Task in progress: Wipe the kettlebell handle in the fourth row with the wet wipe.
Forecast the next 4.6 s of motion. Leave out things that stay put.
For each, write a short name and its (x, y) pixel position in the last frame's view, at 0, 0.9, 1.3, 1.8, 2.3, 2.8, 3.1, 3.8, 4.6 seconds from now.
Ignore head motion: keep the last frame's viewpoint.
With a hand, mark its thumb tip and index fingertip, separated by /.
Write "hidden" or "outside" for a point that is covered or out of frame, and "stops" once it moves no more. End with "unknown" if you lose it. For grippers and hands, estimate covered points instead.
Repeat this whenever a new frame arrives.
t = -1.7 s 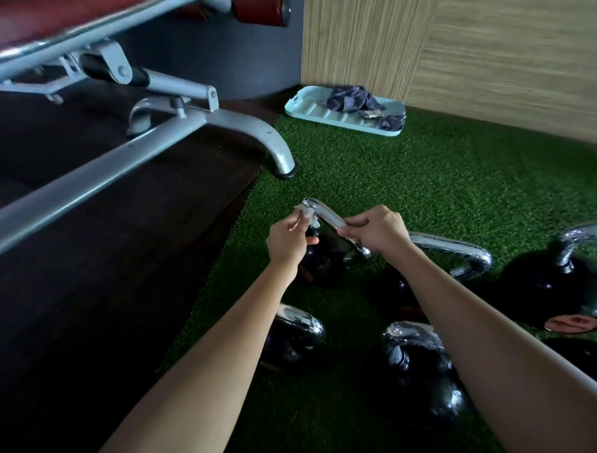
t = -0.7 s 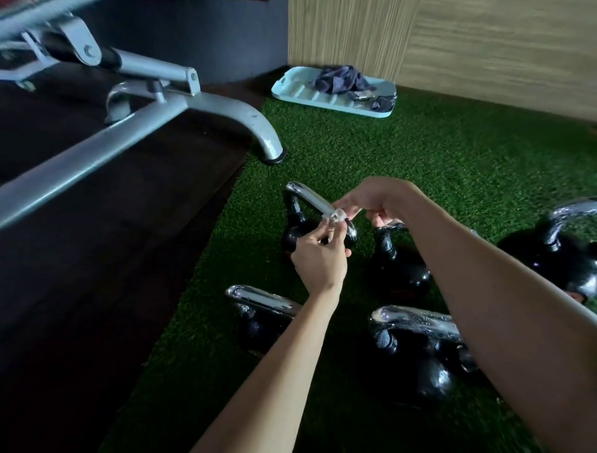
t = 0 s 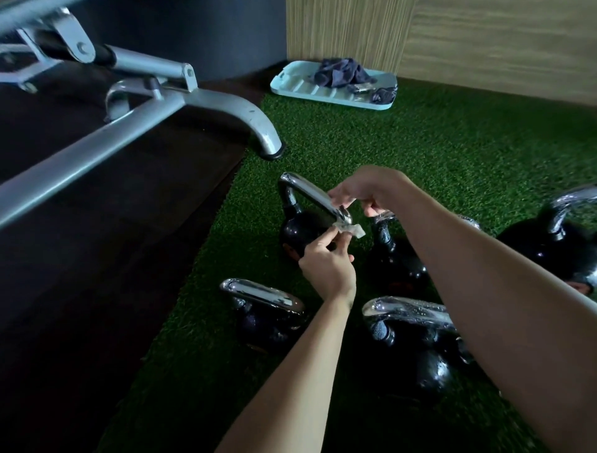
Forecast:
white wet wipe: (350, 229) (326, 200) (341, 197) (304, 220) (300, 195) (290, 188) (289, 183) (286, 209) (289, 242)
small black kettlebell with chrome handle: (309, 222) (312, 221) (307, 222) (298, 229) (294, 229) (297, 229) (298, 227) (293, 232) (289, 230)
left hand: (348, 231)/(336, 226) (327, 208)/(312, 174) (318, 180)/(281, 169) (293, 202)/(271, 177) (276, 217)/(261, 185) (281, 217)/(266, 186) (285, 212)/(269, 180) (271, 224)/(260, 191) (271, 217)/(259, 186)
right hand: (336, 200)/(332, 194) (323, 202)/(317, 203) (334, 200)/(341, 188) (298, 224)/(302, 219) (297, 190)/(299, 198) (289, 182)/(287, 186) (285, 185)/(286, 179) (276, 214)/(280, 202) (290, 246)/(287, 240)

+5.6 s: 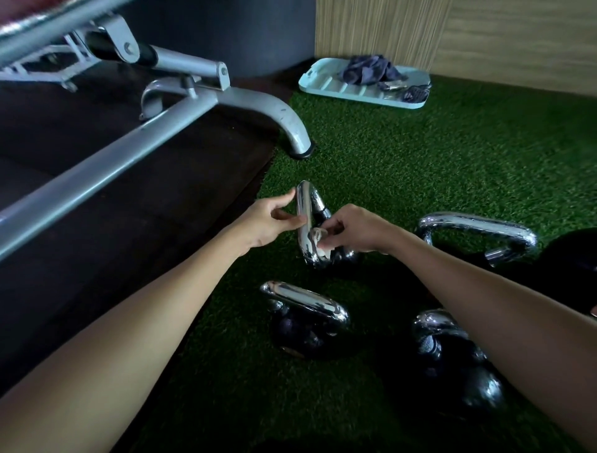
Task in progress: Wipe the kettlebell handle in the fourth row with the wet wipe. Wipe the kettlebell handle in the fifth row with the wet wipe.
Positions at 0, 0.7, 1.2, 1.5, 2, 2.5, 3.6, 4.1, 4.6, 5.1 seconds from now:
white wet wipe: (320, 240) (317, 219) (325, 204) (324, 202) (383, 181) (421, 193) (464, 175) (537, 218) (500, 240) (520, 242)
small black kettlebell with chrome handle: (327, 233) (330, 235) (331, 234) (332, 233) (352, 230) (353, 228) (346, 229) (341, 224) stops
black kettlebell with chrome handle: (468, 252) (468, 252) (468, 252) (468, 252) (468, 252) (468, 252) (468, 252) (471, 264) (482, 275) (478, 273)
left hand: (309, 217)/(295, 189) (310, 217)/(297, 188) (311, 217)/(297, 188) (315, 215)/(300, 187) (368, 197)/(353, 173) (355, 223)/(359, 180) (350, 205)/(369, 180) (464, 231)/(468, 205) (470, 248)/(472, 230) (470, 245)/(468, 220)
right hand: (319, 245)/(319, 246) (310, 222)/(312, 221) (323, 202)/(331, 208) (323, 207)/(328, 211) (381, 183)/(389, 176) (419, 193)/(430, 183) (460, 177)/(471, 167) (540, 220)/(533, 203) (490, 238)/(481, 239) (533, 241)/(528, 229)

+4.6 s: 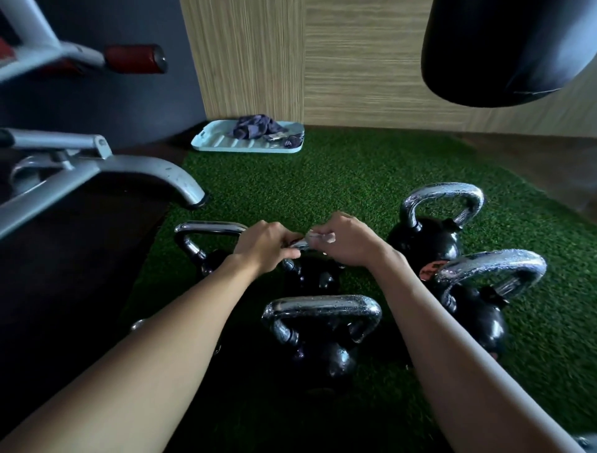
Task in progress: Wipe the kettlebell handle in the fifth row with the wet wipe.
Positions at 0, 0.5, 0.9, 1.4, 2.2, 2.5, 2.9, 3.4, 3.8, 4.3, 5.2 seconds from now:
white wet wipe: (318, 238) (336, 237) (350, 242) (350, 252) (339, 266) (352, 224) (306, 224) (286, 212) (323, 238) (302, 220) (295, 247)
black kettlebell with chrome handle: (315, 268) (314, 268) (312, 270) (312, 270) (307, 268) (312, 262) (303, 264) (307, 264) (319, 267) stops
left hand: (302, 249)/(304, 237) (302, 247)/(301, 229) (296, 255)/(297, 232) (289, 256)/(292, 232) (287, 254)/(291, 231) (300, 242)/(298, 222) (314, 209)/(311, 223) (296, 220)/(288, 202) (320, 241)/(324, 226) (305, 219)/(295, 219) (297, 249)/(293, 240)
right hand: (309, 238)/(308, 241) (342, 235)/(339, 227) (353, 231)/(349, 224) (357, 245)/(353, 242) (344, 261)/(341, 258) (356, 224)/(355, 216) (313, 217)/(312, 204) (318, 242)/(318, 226) (340, 247)/(342, 237) (344, 249)/(350, 243) (343, 250)/(351, 247)

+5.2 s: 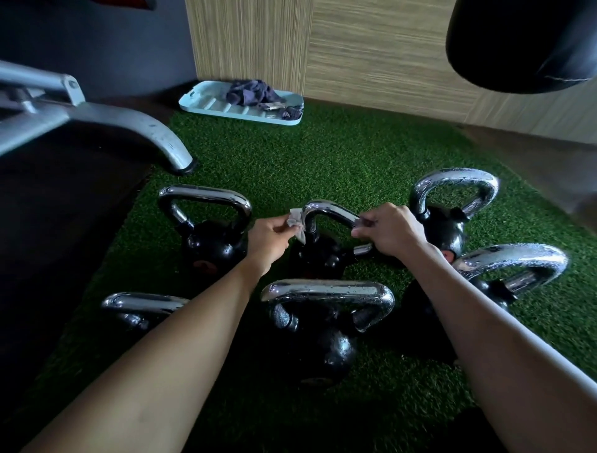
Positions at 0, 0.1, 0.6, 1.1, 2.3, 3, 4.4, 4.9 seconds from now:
white wet wipe: (297, 224) (295, 221) (302, 211) (300, 210) (336, 207) (350, 201) (334, 209) (323, 218)
black kettlebell with chrome handle: (326, 246) (324, 245) (321, 241) (320, 239) (325, 242) (319, 239) (304, 233) (304, 231)
left hand: (299, 226)/(294, 216) (299, 223)/(292, 214) (303, 214)/(301, 214) (292, 219)/(289, 212) (347, 207)/(331, 202) (317, 214)/(329, 188) (303, 234)/(310, 196) (306, 228)/(311, 192)
right hand: (352, 231)/(359, 228) (347, 229)/(359, 232) (336, 223)/(354, 228) (347, 213)/(343, 213) (358, 213)/(352, 193) (353, 203)/(357, 194) (334, 211)/(351, 205) (315, 218)/(329, 222)

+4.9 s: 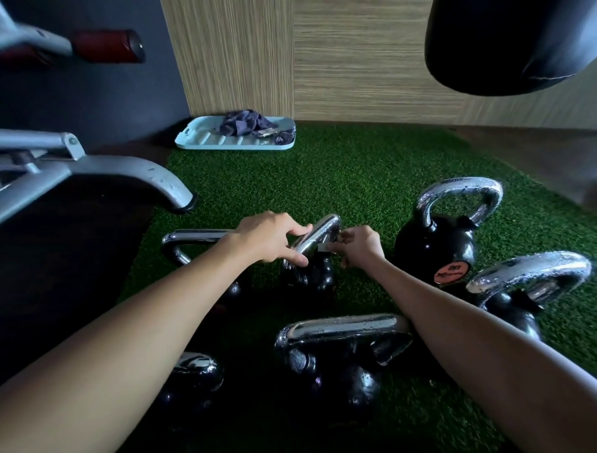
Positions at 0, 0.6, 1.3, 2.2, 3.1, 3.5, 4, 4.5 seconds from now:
white wet wipe: (327, 245) (340, 218) (339, 216) (356, 280) (360, 236) (308, 234) (296, 233) (289, 221)
black kettlebell with chrome handle: (310, 262) (309, 261) (309, 265) (311, 263) (308, 271) (300, 279) stops
left hand: (311, 261)/(312, 221) (311, 260)/(312, 221) (295, 252)/(304, 223) (297, 219)/(308, 217) (322, 256)/(286, 216) (287, 287)/(273, 224) (283, 287)/(272, 223) (288, 281)/(282, 224)
right hand: (320, 247)/(334, 248) (340, 222)/(343, 217) (331, 227)/(343, 206) (365, 286)/(344, 250) (363, 238)/(374, 226) (303, 241)/(313, 234) (293, 241)/(299, 241) (289, 230)/(296, 226)

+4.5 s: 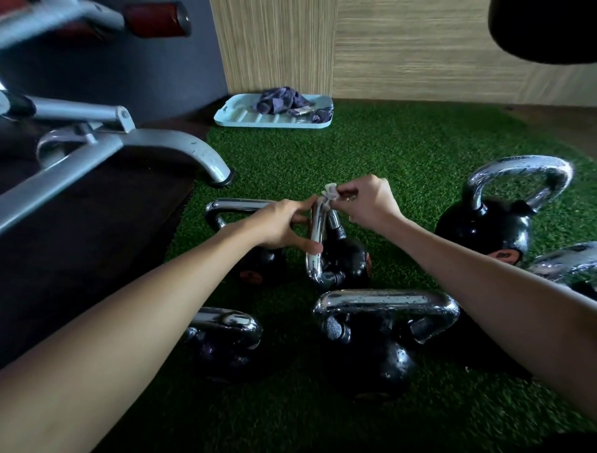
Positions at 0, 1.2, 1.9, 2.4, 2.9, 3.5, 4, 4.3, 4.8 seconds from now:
white wet wipe: (329, 194) (336, 243) (346, 258) (346, 255) (336, 256) (337, 235) (336, 223) (346, 206) (352, 215)
black kettlebell with chrome handle: (338, 251) (342, 248) (347, 244) (349, 246) (344, 244) (346, 246) (344, 248) (346, 245) (351, 244)
left hand: (326, 252)/(322, 197) (334, 242)/(325, 187) (345, 230)/(335, 182) (344, 231)/(335, 183) (334, 235)/(329, 185) (337, 236)/(329, 185) (330, 239)/(326, 185) (336, 236)/(332, 186) (345, 233)/(338, 184)
right hand: (329, 203)/(335, 200) (333, 260)/(337, 249) (350, 271)/(350, 257) (357, 260)/(345, 247) (339, 262)/(332, 256) (332, 244)/(329, 238) (331, 229)/(333, 222) (342, 206)/(344, 202) (345, 220)/(357, 217)

